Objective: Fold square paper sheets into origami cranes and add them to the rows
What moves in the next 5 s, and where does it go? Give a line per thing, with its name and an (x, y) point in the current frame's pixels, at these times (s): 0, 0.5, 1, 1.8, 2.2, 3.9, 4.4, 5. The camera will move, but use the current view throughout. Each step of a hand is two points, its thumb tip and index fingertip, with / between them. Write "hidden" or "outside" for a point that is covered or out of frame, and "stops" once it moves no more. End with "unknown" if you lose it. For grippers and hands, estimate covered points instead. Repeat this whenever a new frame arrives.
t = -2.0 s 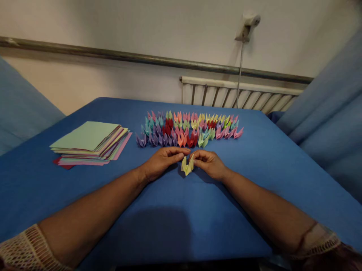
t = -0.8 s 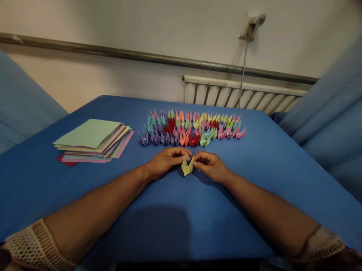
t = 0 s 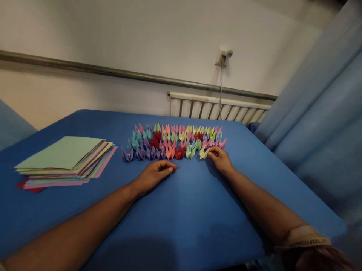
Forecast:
light green square paper sheet: (61, 153) (61, 153) (61, 153) (61, 153) (61, 153) (62, 146) (96, 150) (148, 156)
left hand: (176, 170)/(177, 169) (176, 170)/(177, 169) (175, 170)/(176, 169) (176, 171)/(177, 171) (174, 178)/(178, 180) (81, 158)/(76, 157) unknown
right hand: (207, 153)/(209, 153) (202, 153)/(203, 153) (203, 153)/(203, 153) (208, 153)/(209, 153) (170, 184)/(171, 188) (169, 192)/(168, 194) (169, 193)/(168, 196) (177, 172)/(170, 181)

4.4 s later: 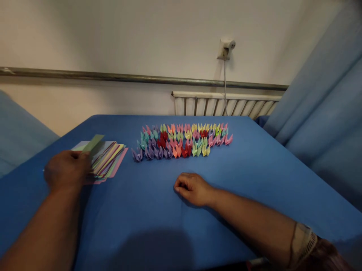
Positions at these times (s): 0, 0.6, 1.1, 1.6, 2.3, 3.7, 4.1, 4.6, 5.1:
light green square paper sheet: (108, 152) (155, 156) (183, 179) (186, 178) (184, 187) (192, 179) (190, 173) (189, 168) (190, 170)
right hand: (177, 189)/(176, 192) (184, 169)/(177, 178) (207, 164)/(195, 167) (196, 170)/(198, 172) (197, 183)/(197, 179) (203, 193)/(195, 175) (208, 182)/(198, 175) (202, 171)/(204, 169) (204, 172)/(202, 171)

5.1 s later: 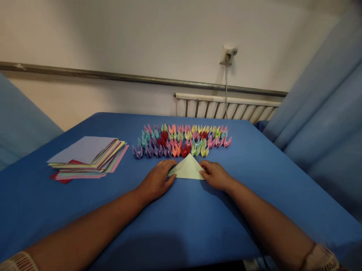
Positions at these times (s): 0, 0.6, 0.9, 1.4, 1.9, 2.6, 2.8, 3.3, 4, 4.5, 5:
left hand: (175, 175)/(180, 164) (188, 201)/(194, 176) (187, 202)/(192, 177) (186, 203)/(194, 183) (183, 203)/(190, 180) (185, 208)/(189, 178) (185, 209)/(190, 180) (184, 207)/(191, 180) (181, 203)/(186, 179) (172, 177)/(174, 171) (176, 182)/(181, 167)
right hand: (202, 172)/(199, 172) (189, 182)/(187, 167) (187, 183)/(190, 168) (197, 173)/(199, 171) (186, 184)/(187, 167) (185, 198)/(186, 174) (192, 198)/(196, 178) (192, 198)/(191, 182) (192, 177)/(193, 177) (196, 177)/(203, 170) (188, 188)/(188, 187)

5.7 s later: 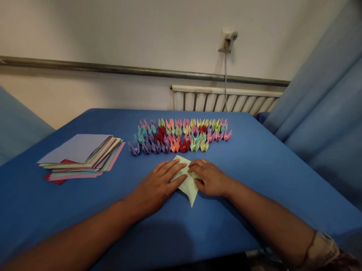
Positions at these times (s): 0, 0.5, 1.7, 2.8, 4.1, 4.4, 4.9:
light green square paper sheet: (187, 179) (182, 168) (183, 169) (182, 164) (186, 164) (183, 163) (181, 165)
left hand: (174, 183)/(184, 177) (172, 178)/(172, 179) (178, 171)/(177, 174) (171, 166)/(172, 159) unknown
right hand: (198, 182)/(188, 173) (192, 177)/(191, 173) (188, 172)/(189, 167) (186, 182)/(182, 172) (203, 176)/(207, 176) (192, 172)/(190, 169) (199, 173)/(199, 174)

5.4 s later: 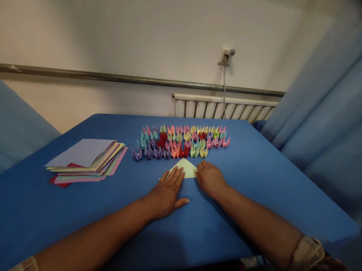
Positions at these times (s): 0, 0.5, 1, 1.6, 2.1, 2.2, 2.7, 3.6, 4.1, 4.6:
light green square paper sheet: (186, 169) (184, 165) (185, 169) (184, 170) (183, 164) (181, 163) (187, 178) (190, 179) (189, 172) (190, 171)
left hand: (190, 201)/(186, 175) (186, 202)/(183, 172) (184, 189)/(183, 172) (177, 177)/(178, 163) (178, 171)/(175, 162) (177, 169)/(173, 162) (178, 176)/(176, 162) (174, 197)/(189, 184) (179, 176)/(181, 167) (177, 175)/(179, 156)
right hand: (198, 171)/(199, 172) (172, 190)/(178, 168) (195, 171)/(196, 166) (193, 173)/(191, 165) (196, 172)/(195, 160) (196, 171)/(196, 161) (204, 176)/(201, 167) (199, 213)/(188, 179) (203, 196)/(197, 175) (203, 174)/(201, 157)

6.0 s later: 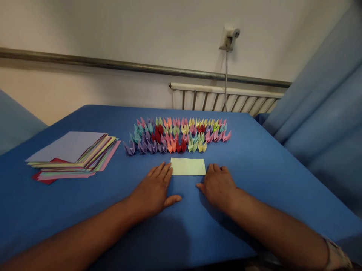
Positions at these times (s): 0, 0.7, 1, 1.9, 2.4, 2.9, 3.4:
light green square paper sheet: (188, 167) (188, 167) (188, 167) (188, 167) (188, 167) (186, 166) (185, 180)
left hand: (182, 199)/(174, 170) (181, 189)/(182, 168) (181, 190)/(189, 177) (178, 186)/(185, 171) (179, 187)/(186, 172) (176, 182)/(184, 163) (172, 181)/(179, 177)
right hand: (198, 184)/(206, 178) (197, 166)/(199, 154) (196, 169)/(201, 160) (201, 165)/(201, 156) (199, 166)/(203, 163) (192, 178)/(189, 175) (199, 166)/(192, 157)

